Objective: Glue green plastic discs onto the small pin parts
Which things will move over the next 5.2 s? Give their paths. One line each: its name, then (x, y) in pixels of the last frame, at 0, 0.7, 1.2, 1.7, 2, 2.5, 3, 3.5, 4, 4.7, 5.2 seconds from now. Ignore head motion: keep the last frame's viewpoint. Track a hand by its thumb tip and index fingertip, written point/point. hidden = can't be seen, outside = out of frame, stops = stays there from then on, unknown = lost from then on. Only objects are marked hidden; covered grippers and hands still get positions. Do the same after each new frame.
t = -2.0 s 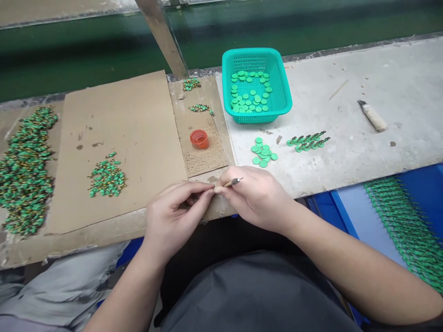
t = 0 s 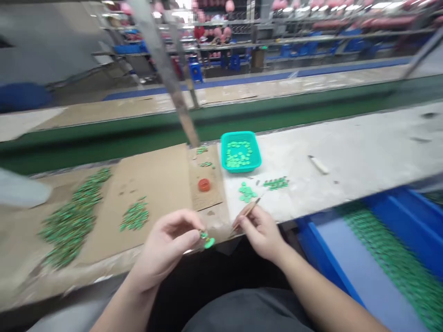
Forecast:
thin wooden glue applicator stick: (248, 211) (297, 241) (299, 238) (289, 248) (281, 249) (262, 192) (251, 188) (272, 194) (272, 194) (233, 204) (226, 199)
small green pin part with disc base: (207, 240) (256, 185) (261, 186) (266, 187) stops
left hand: (206, 233)/(199, 236) (266, 183)/(266, 185) (265, 182)/(262, 183) (235, 192)/(237, 192) (237, 188)/(239, 192) (206, 227)/(206, 230) (236, 200)/(238, 202) (237, 187)/(239, 193) (244, 192)/(247, 194) (213, 213)/(212, 218) (199, 219)/(200, 222)
right hand: (238, 218)/(238, 225) (292, 236)/(288, 244) (294, 235)/(291, 242) (287, 237)/(278, 238) (281, 244)/(273, 246) (266, 211)/(252, 209) (248, 202)/(245, 202) (261, 198)/(256, 198) (264, 204)/(259, 205) (230, 222)/(225, 225) (221, 214)/(220, 216)

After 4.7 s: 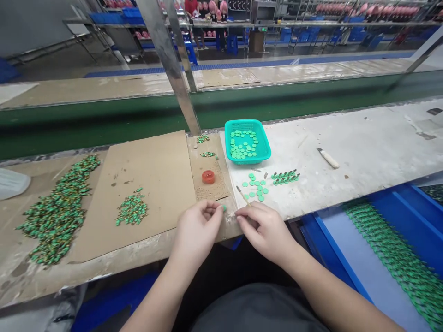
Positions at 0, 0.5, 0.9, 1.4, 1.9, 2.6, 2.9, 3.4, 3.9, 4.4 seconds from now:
thin wooden glue applicator stick: (244, 197) (234, 192) (241, 184) (245, 168) (220, 160) (217, 158) (216, 159) (225, 157) (228, 207) (224, 205)
green plastic disc: (224, 208) (222, 203) (233, 198) stops
left hand: (221, 207)/(220, 213) (207, 213)/(207, 216) (213, 218)/(216, 215) (209, 233)/(216, 220) (213, 236)/(215, 220) (214, 237)/(216, 222) (214, 237)/(216, 221) (214, 238)/(216, 219) (214, 243)/(218, 225) (213, 246)/(218, 227)
right hand: (241, 217)/(235, 220) (230, 208)/(228, 210) (234, 200)/(232, 200) (229, 168)/(218, 168) (204, 166)/(209, 175) (201, 167)/(208, 176) (201, 166)/(208, 177) (206, 168)/(209, 175) (215, 206)/(210, 204) (214, 204)/(208, 200)

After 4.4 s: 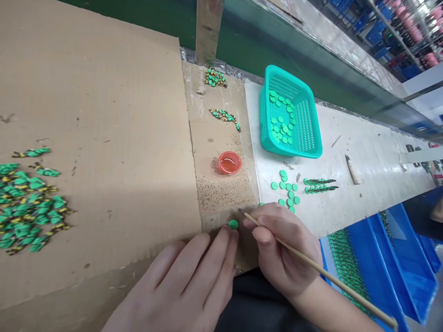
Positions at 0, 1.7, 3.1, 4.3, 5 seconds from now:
thin wooden glue applicator stick: (315, 266) (354, 235) (306, 169) (320, 279) (284, 273)
right hand: (259, 233)/(253, 228) (282, 216)/(280, 220) (257, 172)/(260, 193) (266, 242)/(255, 248) (264, 239)/(246, 228)

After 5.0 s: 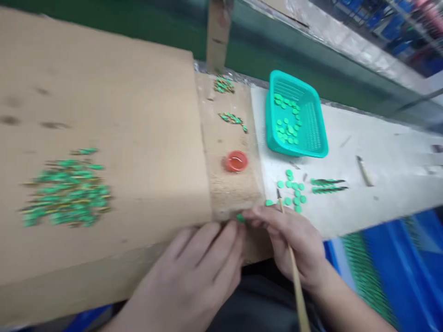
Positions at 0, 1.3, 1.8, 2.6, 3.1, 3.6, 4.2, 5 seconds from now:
thin wooden glue applicator stick: (292, 260) (334, 329) (347, 305) (284, 231) (319, 204) (315, 207) (293, 193) (269, 188)
green plastic disc: (241, 218) (246, 216) (246, 216) (246, 216) (246, 216) (247, 215) (261, 219) hidden
small green and gold pin part: hidden (274, 322) (292, 309) (240, 227) (251, 216) (249, 215) (250, 218) hidden
left hand: (238, 260)/(246, 236) outside/(271, 330) (261, 304)/(290, 316) (236, 230)/(238, 232) (251, 222)/(245, 217) (245, 221)/(243, 218) (242, 225)/(250, 224) (241, 225)/(250, 223)
right hand: (274, 231)/(257, 217) (291, 308)/(290, 300) outside/(298, 282) (282, 237)/(269, 216) (306, 217)/(326, 212) (310, 218)/(311, 225) (291, 208)/(284, 211) (272, 206)/(259, 196)

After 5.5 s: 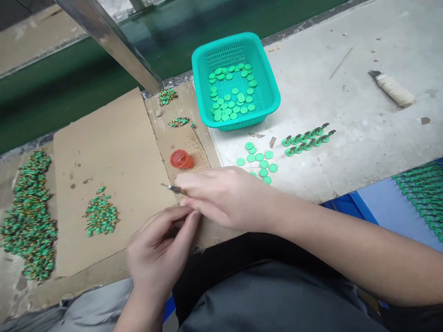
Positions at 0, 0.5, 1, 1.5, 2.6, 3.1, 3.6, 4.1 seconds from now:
thin wooden glue applicator stick: (179, 190) (195, 194) (193, 193) (252, 177) (296, 244) (374, 251) (433, 305) (329, 196)
green plastic disc: hidden hidden hidden (203, 208) (249, 196) (331, 142) (328, 150) (328, 150)
green plastic disc: (226, 182) (226, 182) (226, 182) (226, 182) (226, 182) (226, 182) (223, 182) (208, 206)
small green and gold pin part: hidden hidden hidden (198, 209) (246, 194) (295, 167) (334, 146) (334, 146)
left hand: (194, 213)/(196, 212) (197, 214)/(197, 212) (197, 214)/(198, 213) (195, 214)/(191, 212) (248, 202)/(238, 196) (339, 133)/(341, 136) (226, 192)/(229, 181) (204, 216)/(204, 210)
right hand: (183, 205)/(173, 203) (192, 207)/(182, 208) (193, 205)/(179, 206) (223, 199)/(235, 206) (279, 252)/(283, 253) (359, 250)/(358, 256) (421, 271)/(377, 265) (281, 197)/(248, 202)

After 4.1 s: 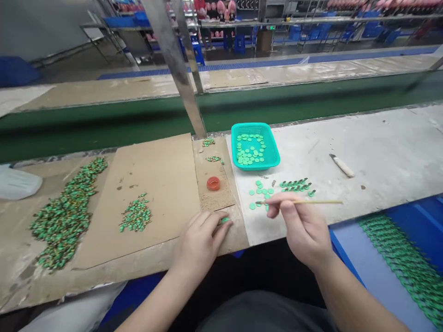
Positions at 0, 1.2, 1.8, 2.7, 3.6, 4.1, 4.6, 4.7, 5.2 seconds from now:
thin wooden glue applicator stick: (299, 202) (236, 164) (242, 177) (232, 228) (233, 190) (219, 163) (221, 163) (239, 171) (242, 178)
left hand: (226, 224)/(224, 221) (219, 246)/(223, 241) (219, 242)/(225, 236) (220, 249)/(224, 238) (223, 247)/(226, 237) stops
right hand: (281, 202)/(265, 205) (216, 172)/(219, 182) (227, 182)/(230, 191) (220, 226)/(217, 225) (227, 192)/(215, 188) (203, 173)/(209, 185) (206, 173)/(211, 184) (220, 177)/(222, 186) (224, 184)/(227, 192)

